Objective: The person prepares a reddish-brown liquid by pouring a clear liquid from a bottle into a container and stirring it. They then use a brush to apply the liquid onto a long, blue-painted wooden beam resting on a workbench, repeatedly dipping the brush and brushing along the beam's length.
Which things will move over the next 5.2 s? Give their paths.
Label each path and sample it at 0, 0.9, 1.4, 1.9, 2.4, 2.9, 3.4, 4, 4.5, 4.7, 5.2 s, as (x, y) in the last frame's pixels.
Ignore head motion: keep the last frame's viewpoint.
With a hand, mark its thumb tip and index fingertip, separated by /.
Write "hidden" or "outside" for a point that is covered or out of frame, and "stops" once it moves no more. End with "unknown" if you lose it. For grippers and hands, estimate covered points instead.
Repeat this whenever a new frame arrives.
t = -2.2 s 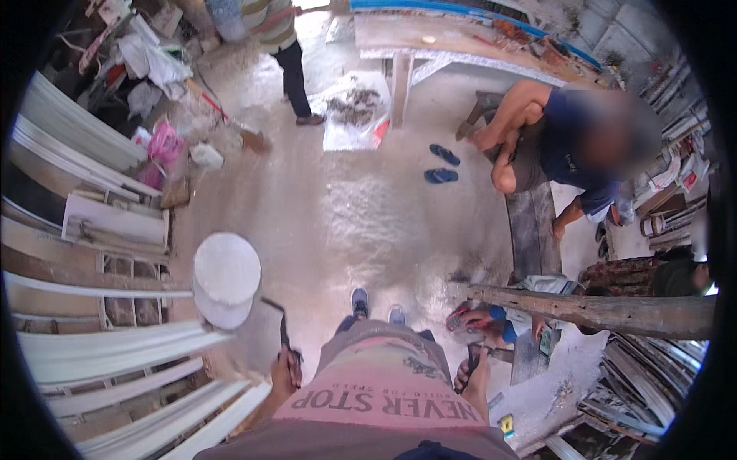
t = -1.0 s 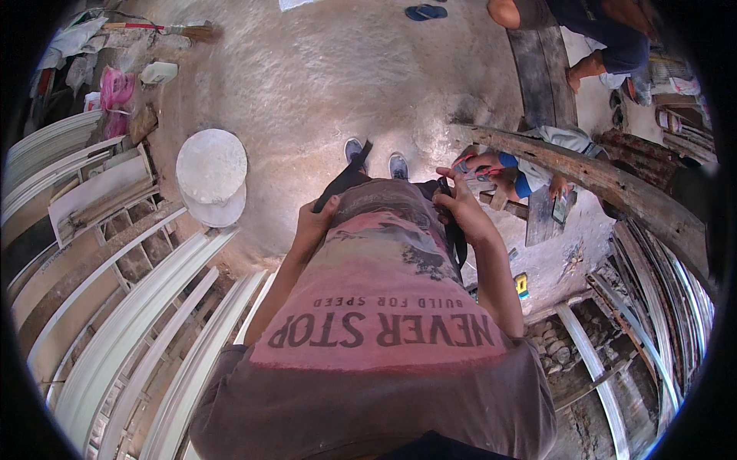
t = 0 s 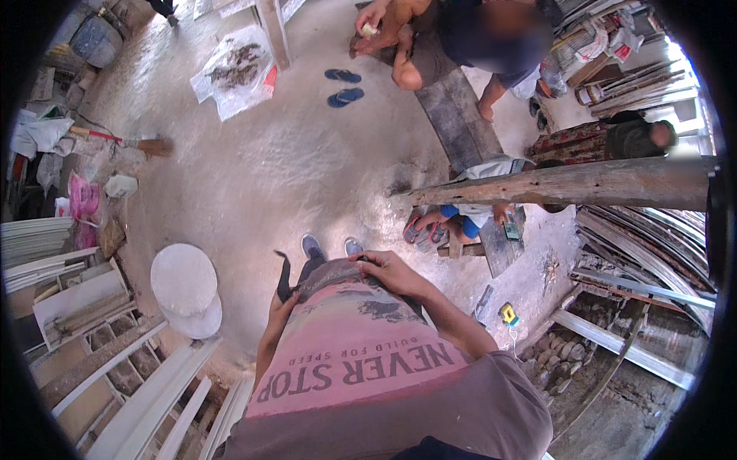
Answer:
left hand: (298, 294)/(295, 288) (226, 299)/(232, 303) (294, 269)/(294, 267) (283, 259)/(280, 262) (319, 265)/(315, 263) (319, 270)/(311, 265) (322, 274)/(317, 265) (332, 267)/(326, 259) (337, 277)/(329, 270) (339, 279)/(330, 270) (296, 336)/(287, 333)
right hand: (360, 265)/(353, 262) (429, 215)/(422, 223) (368, 234)/(367, 232) (356, 235)/(358, 243) (333, 275)/(333, 270) (331, 278)/(330, 273) (331, 284)/(331, 278) (335, 288)/(331, 273) (349, 296)/(346, 283) (352, 296)/(348, 290) (390, 283)/(381, 278)

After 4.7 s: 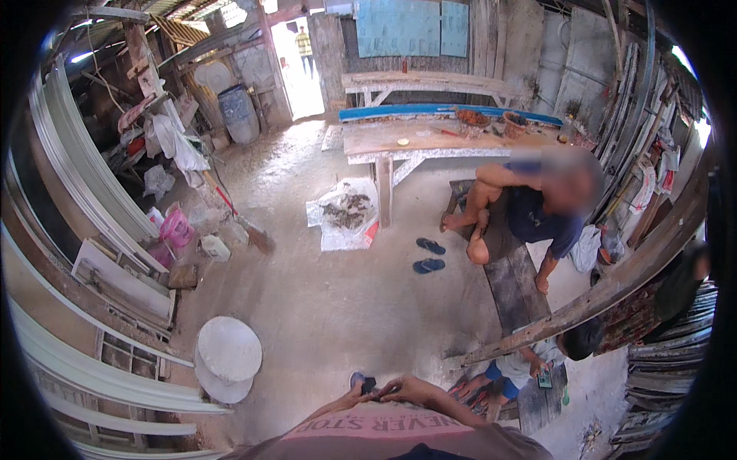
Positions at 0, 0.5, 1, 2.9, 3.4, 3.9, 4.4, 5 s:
left hand: (376, 392)/(372, 385) (316, 423)/(308, 419) outside unknown
right hand: (383, 399)/(382, 397) (419, 399)/(413, 397) (428, 408)/(435, 412) unknown

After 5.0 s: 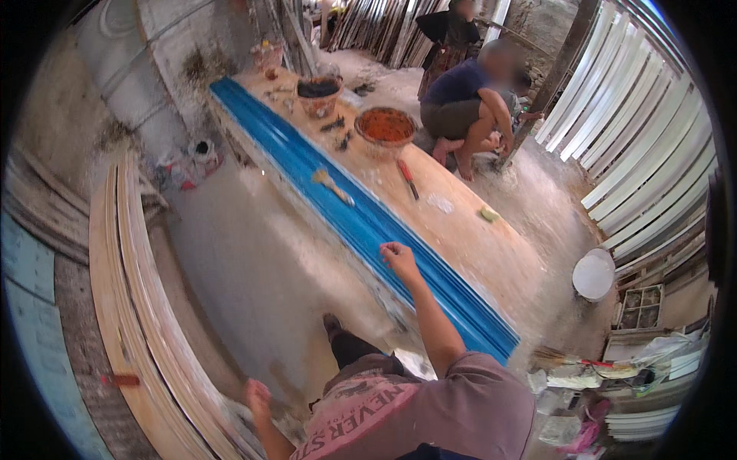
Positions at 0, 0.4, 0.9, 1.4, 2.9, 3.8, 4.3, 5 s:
wooden paintbrush with pale bristles: (332, 186) (332, 184) (318, 154) (263, 88) (217, 76) (266, 119) (280, 125) (286, 118)
left hand: (249, 381)/(254, 382) (246, 349)/(248, 348) (199, 262)/(204, 268) (185, 185)/(188, 188) (198, 128)/(200, 132) (213, 133)/(215, 136) (224, 141)/(226, 145) (229, 152)/(230, 157)
right hand: (382, 248)/(380, 247) (352, 201)/(358, 195) (342, 176)/(346, 181) (284, 97)/(289, 97) (219, 81)/(219, 81) (283, 133)/(287, 140) (292, 138)/(293, 143) (291, 138)/(293, 140)

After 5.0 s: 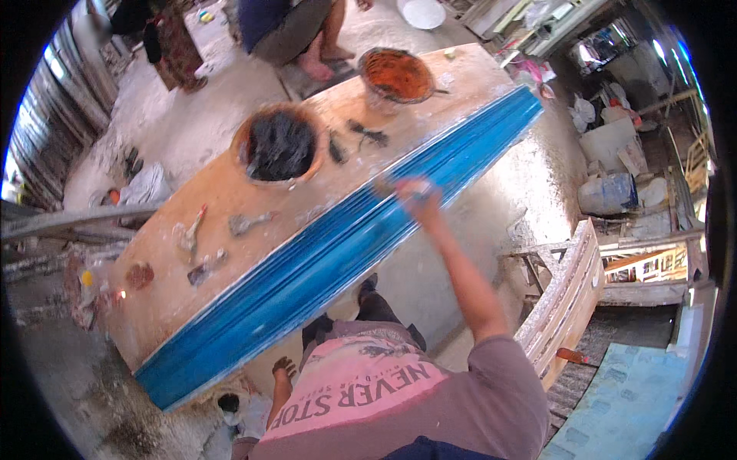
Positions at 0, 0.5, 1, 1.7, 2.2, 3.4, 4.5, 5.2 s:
wooden paintbrush with pale bristles: (395, 189) (465, 139) (487, 107) (467, 109) (499, 88) (517, 98) (508, 101) (500, 123)
right hand: (393, 196)/(394, 194) (460, 142)/(457, 142) (481, 110)/(482, 113) (470, 111)/(466, 110) (502, 89)/(500, 90) (520, 105)/(516, 102) (512, 93)/(510, 92) (498, 123)/(495, 123)

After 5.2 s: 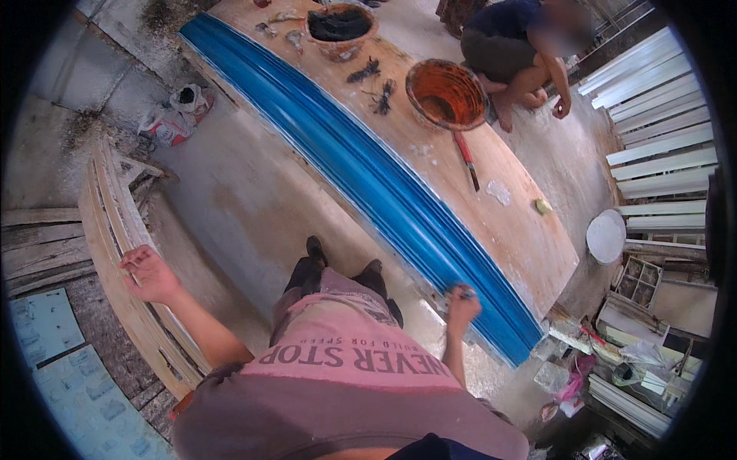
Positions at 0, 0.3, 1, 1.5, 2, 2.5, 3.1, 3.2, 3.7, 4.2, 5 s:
wooden paintbrush with pale bristles: (463, 294) (352, 171) (425, 160) (313, 65) (295, 41) stops
plastic bottle with red cap: (181, 407) (181, 407) (181, 407) (181, 407) (181, 407) (181, 407) (181, 407) (181, 407) (181, 407) (185, 418) (329, 121)
left hand: (127, 272)/(125, 263) (165, 199)/(168, 192) (180, 118)/(182, 114) (210, 74)/(213, 74) (187, 52)/(191, 53) (184, 52)/(189, 52) (232, 40)/(235, 44) (242, 51)/(245, 56) (243, 160)/(246, 168) (221, 289)/(239, 293) (315, 148)/(330, 128)
right hand: (460, 289)/(461, 287) (362, 164)/(361, 168) (455, 122)/(450, 131) (285, 47)/(293, 47) (270, 10)/(280, 4) outside (236, 92)/(242, 93) (239, 157)/(246, 161) (192, 422)/(193, 423) (190, 423)/(190, 431) (428, 128)/(440, 122)

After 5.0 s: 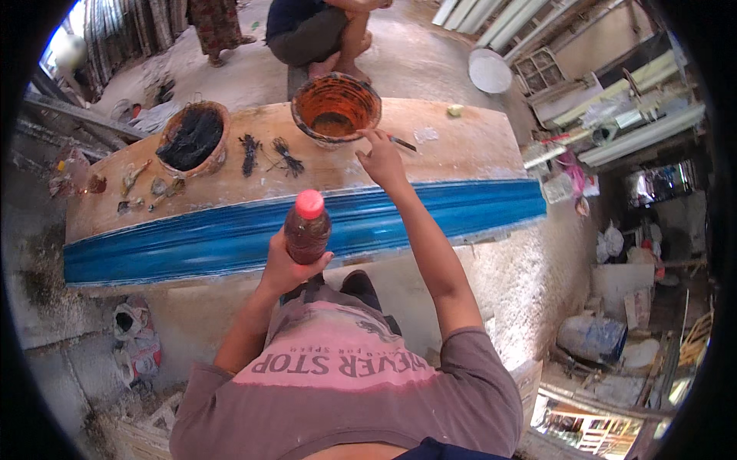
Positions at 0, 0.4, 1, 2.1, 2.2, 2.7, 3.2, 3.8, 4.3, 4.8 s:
plastic bottle with red cap: (307, 229) (291, 202) (337, 152) (339, 158) (338, 159) (336, 172) (274, 168) (268, 163) (270, 155) (265, 142)
orange bucket with black streaks: (336, 110) (339, 119) (343, 127) stops
small gray brush with dark bristles: (130, 205) (130, 205) (130, 205) (130, 205) (130, 205) (130, 205) (130, 205) (130, 205) (129, 205) (113, 207)
left hand: (329, 258)/(318, 232) (315, 219)/(292, 191) (331, 175)/(319, 150) (330, 186)/(328, 166) (330, 187)/(328, 167) (341, 204)/(339, 176) (293, 173)/(283, 152) (284, 179)/(255, 147) (143, 201)/(135, 192) (129, 200)/(121, 201)
right hand: (360, 151)/(363, 138) (362, 156)/(362, 149) (353, 119)/(373, 131) (368, 148)/(360, 133) (368, 148)/(359, 133) (366, 158)/(350, 154) (279, 158)/(267, 154) (270, 156)/(262, 143) (275, 162)/(267, 142) (256, 151)/(264, 118)

